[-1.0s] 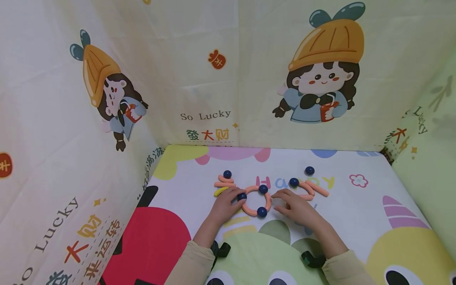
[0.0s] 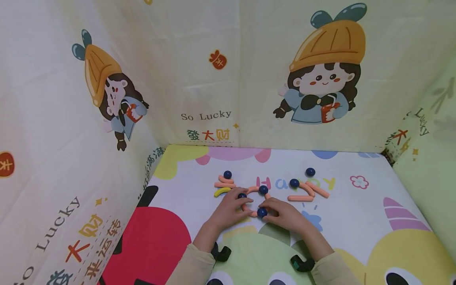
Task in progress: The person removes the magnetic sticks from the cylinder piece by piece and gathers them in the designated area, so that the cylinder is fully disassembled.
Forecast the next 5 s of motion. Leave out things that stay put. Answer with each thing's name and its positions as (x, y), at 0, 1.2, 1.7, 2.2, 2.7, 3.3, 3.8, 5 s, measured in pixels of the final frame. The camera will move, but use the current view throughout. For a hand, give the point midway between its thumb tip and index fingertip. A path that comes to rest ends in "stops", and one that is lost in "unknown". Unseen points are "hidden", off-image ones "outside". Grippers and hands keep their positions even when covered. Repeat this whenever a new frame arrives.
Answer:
curved pink magnetic stick: (250, 212) (250, 212) (251, 213) (250, 214) (251, 214) (233, 207) (225, 196) (220, 193)
left hand: (253, 209) (253, 215) (255, 217) (254, 217) (255, 216) (237, 211) (229, 198) (245, 200)

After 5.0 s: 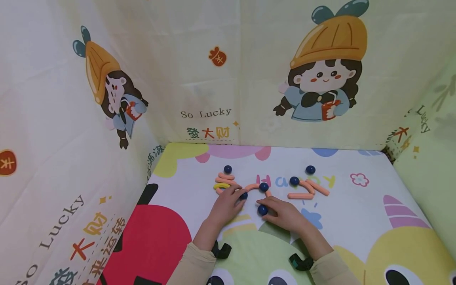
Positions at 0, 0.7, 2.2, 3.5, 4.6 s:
dark blue magnetic ball: (262, 210) (262, 210) (294, 179) (302, 175) (303, 175)
right hand: (260, 213) (260, 213) (294, 179) (302, 174) (264, 195)

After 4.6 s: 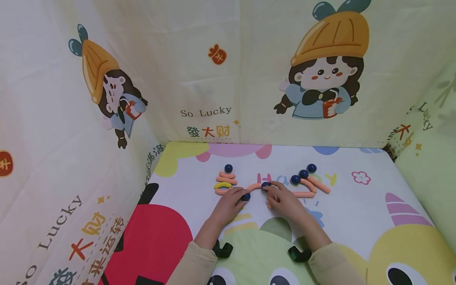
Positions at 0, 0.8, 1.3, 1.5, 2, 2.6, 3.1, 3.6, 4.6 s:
dark blue magnetic ball: (246, 197) (246, 196) (244, 192) (242, 188) (227, 172) (220, 165) stops
left hand: (248, 198) (248, 196) (245, 192) (243, 189) (229, 172) (222, 164) (221, 166) (221, 165) (248, 179)

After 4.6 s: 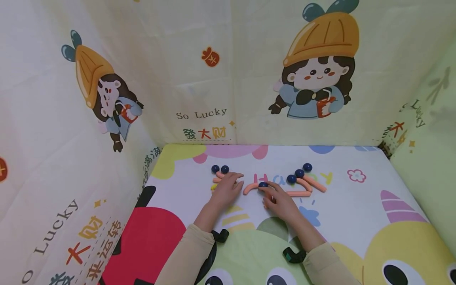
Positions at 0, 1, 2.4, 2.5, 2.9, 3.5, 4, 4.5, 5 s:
curved pink magnetic stick: (250, 186) (253, 189) (246, 193) (243, 194) (231, 197) (222, 198) stops
left hand: (244, 179) (254, 191) (246, 196) (243, 196) (231, 199) (221, 200) (222, 199) (243, 193) (259, 189)

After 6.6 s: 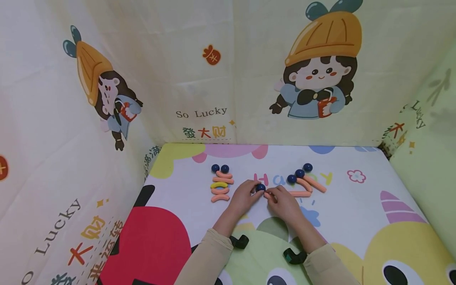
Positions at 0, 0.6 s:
curved pink magnetic stick: (269, 197) (283, 199)
right hand: (266, 197) (283, 200)

